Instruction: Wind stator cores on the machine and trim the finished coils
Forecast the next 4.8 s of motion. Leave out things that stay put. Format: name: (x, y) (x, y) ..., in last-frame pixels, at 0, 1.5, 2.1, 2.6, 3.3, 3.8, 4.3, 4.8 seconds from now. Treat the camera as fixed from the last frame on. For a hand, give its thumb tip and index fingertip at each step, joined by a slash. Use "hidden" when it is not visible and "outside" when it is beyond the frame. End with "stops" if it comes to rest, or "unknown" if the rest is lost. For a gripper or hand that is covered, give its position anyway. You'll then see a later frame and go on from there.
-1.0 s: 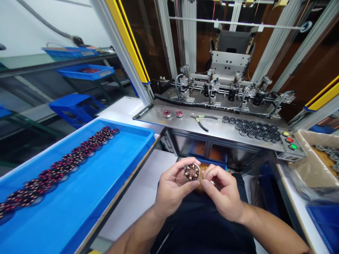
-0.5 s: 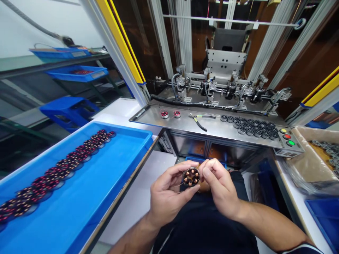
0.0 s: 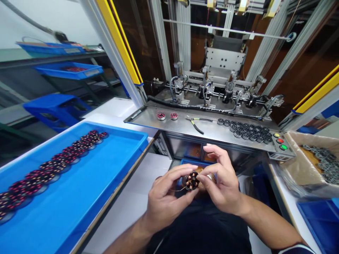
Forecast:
copper-wound stator: (192, 181) (187, 185) (193, 183) (197, 179) (196, 176) (196, 171) (197, 174) (197, 176)
left hand: (195, 189)/(193, 172) (196, 195)/(193, 173) (199, 194)/(196, 171) (200, 192)/(202, 169) (205, 189)/(190, 168) (183, 181)/(197, 169) (179, 181)/(192, 167) (189, 193)/(186, 179)
right hand: (201, 176)/(200, 178) (204, 187)/(199, 182) (205, 194)/(206, 176) (204, 193)/(199, 195) (211, 178)/(205, 182) (209, 172)/(205, 179) (208, 168)/(205, 176) (208, 169)/(206, 176)

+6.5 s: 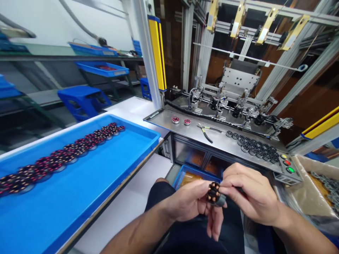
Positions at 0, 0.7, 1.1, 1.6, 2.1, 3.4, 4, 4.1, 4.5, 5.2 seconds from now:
copper-wound stator: (216, 195) (212, 193) (211, 178) (212, 184) (208, 189) (206, 168) (214, 180) (213, 180) (210, 175) (210, 177)
left hand: (210, 180)/(224, 202) (206, 176)/(227, 202) (199, 186)/(199, 169) (205, 188)/(213, 179) (201, 175)/(219, 196) (206, 180)/(205, 164) (213, 197)/(213, 169) (217, 197)/(217, 171) (212, 185)/(215, 167) (206, 184)/(218, 171)
right hand: (223, 185)/(220, 191) (223, 186)/(219, 190) (226, 175)/(225, 182) (226, 181)/(222, 186) (224, 188)/(219, 191) (220, 174)/(207, 182) (211, 185)/(217, 170) (212, 186)/(217, 171) (219, 188)/(219, 187) (221, 191)/(227, 188)

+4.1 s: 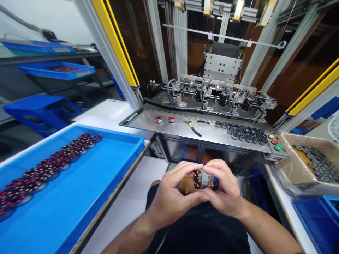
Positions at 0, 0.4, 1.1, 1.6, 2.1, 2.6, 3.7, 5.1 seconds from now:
copper-wound stator: (200, 179) (198, 174) (198, 175) (198, 189) (194, 186) (178, 170) (172, 172) (174, 178)
green-and-black cutting pliers: (193, 125) (193, 125) (193, 125) (193, 125) (193, 125) (192, 124) (213, 148) (198, 200)
left hand: (206, 195)/(204, 168) (202, 183)/(201, 164) (195, 183)/(204, 168) (198, 195)/(205, 184) (193, 191)/(200, 181) (183, 178)/(182, 160) (177, 177)/(176, 160) (174, 181)/(175, 174)
right hand: (200, 185)/(202, 169) (207, 187)/(207, 185) (209, 189)/(216, 184) (224, 176)/(224, 180) (202, 188)/(200, 187) (194, 135)/(196, 126) (212, 158)/(206, 146) (206, 215)/(192, 186)

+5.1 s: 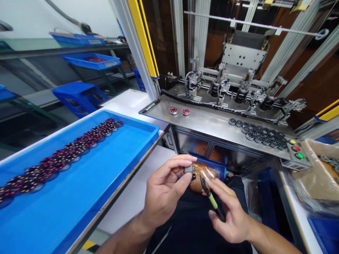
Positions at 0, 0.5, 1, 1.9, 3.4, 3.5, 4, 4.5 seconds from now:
copper-wound stator: (190, 171) (192, 173) (193, 176) (199, 177) (198, 176) (199, 176) (200, 174) (190, 172)
green-and-black cutting pliers: (211, 197) (211, 198) (213, 195) (223, 185) (223, 198) (223, 198) (226, 194) (221, 166)
left hand: (190, 173)/(192, 167) (192, 179)/(196, 172) (192, 178)/(197, 172) (196, 187)/(196, 168) (189, 184)/(193, 172) (190, 185)/(192, 172) (191, 181)/(194, 170) (185, 178)/(192, 172)
right hand: (216, 212)/(206, 181) (214, 211)/(205, 182) (214, 210)/(208, 179) (223, 201)/(217, 172) (231, 235)/(223, 190) (231, 235)/(224, 190) (228, 219)/(212, 186) (222, 182)/(214, 157)

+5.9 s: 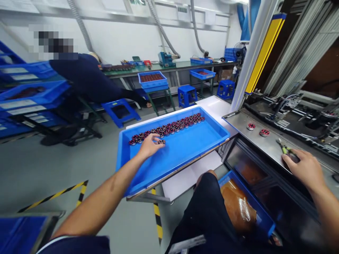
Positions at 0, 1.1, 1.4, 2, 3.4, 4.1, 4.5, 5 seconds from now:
green-and-black cutting pliers: (287, 150) (285, 150) (283, 149) (290, 153) (321, 166) stops
red-wound stator: (251, 127) (251, 127) (251, 127) (251, 127) (313, 229) (306, 230) (307, 224) (313, 226)
left hand: (170, 145)/(164, 136) (172, 142)/(171, 140) (204, 133)/(202, 129) (257, 127)/(255, 121) (296, 231)/(338, 218) (316, 251)/outside (317, 243)/outside (308, 240)/(332, 203)
right hand: (282, 155)/(287, 151) (282, 154)/(286, 152) (282, 155)/(285, 151) (280, 154)/(284, 152) outside/(330, 246) outside outside/(281, 245) outside

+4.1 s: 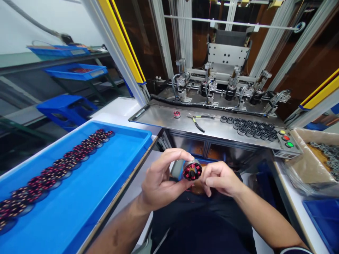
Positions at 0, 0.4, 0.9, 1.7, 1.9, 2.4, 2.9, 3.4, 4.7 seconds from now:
red-wound stator: (192, 171) (193, 166) (197, 164) (197, 171) (202, 174) (200, 169) (200, 176) (195, 173) (193, 174)
left hand: (196, 179)/(182, 153) (198, 173)/(187, 148) (197, 174)/(187, 146) (200, 183)/(189, 150) (200, 183)/(192, 155) (202, 184)/(203, 159) (203, 184)/(201, 166) (200, 180)/(199, 164) (202, 181)/(200, 163)
right hand: (208, 186)/(206, 184) (192, 198)/(188, 192) (209, 192)/(205, 185) (214, 187)/(218, 185) (208, 187)/(218, 177) (211, 170)/(215, 176) (204, 178)/(210, 175) (204, 178)/(209, 168) (207, 175)/(207, 179)

